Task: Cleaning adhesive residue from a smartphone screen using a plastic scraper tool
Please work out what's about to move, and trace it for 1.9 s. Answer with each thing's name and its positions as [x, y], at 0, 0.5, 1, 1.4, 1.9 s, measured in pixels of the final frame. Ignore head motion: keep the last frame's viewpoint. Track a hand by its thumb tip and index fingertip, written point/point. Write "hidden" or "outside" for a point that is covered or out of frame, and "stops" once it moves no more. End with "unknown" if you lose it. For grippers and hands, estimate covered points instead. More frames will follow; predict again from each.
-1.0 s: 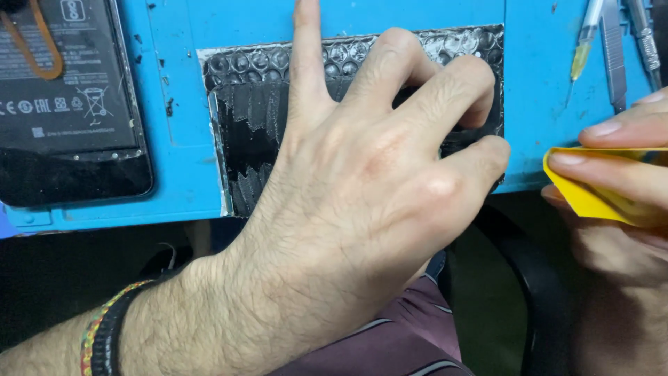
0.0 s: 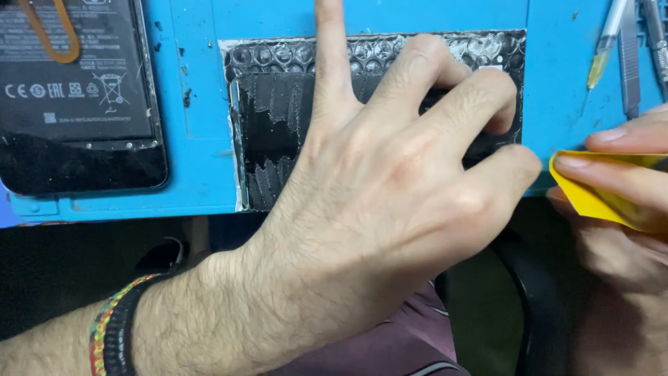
black smartphone screen: [378, 142] [370, 129] [365, 105] [370, 103] [373, 109]
yellow plastic scraper: [600, 192] [607, 189] [611, 186] [530, 178] [520, 185]
left hand: [505, 159]/[507, 148] [347, 151]/[340, 137] [356, 125]/[350, 109] [396, 126]/[394, 106] [452, 93]/[455, 71]

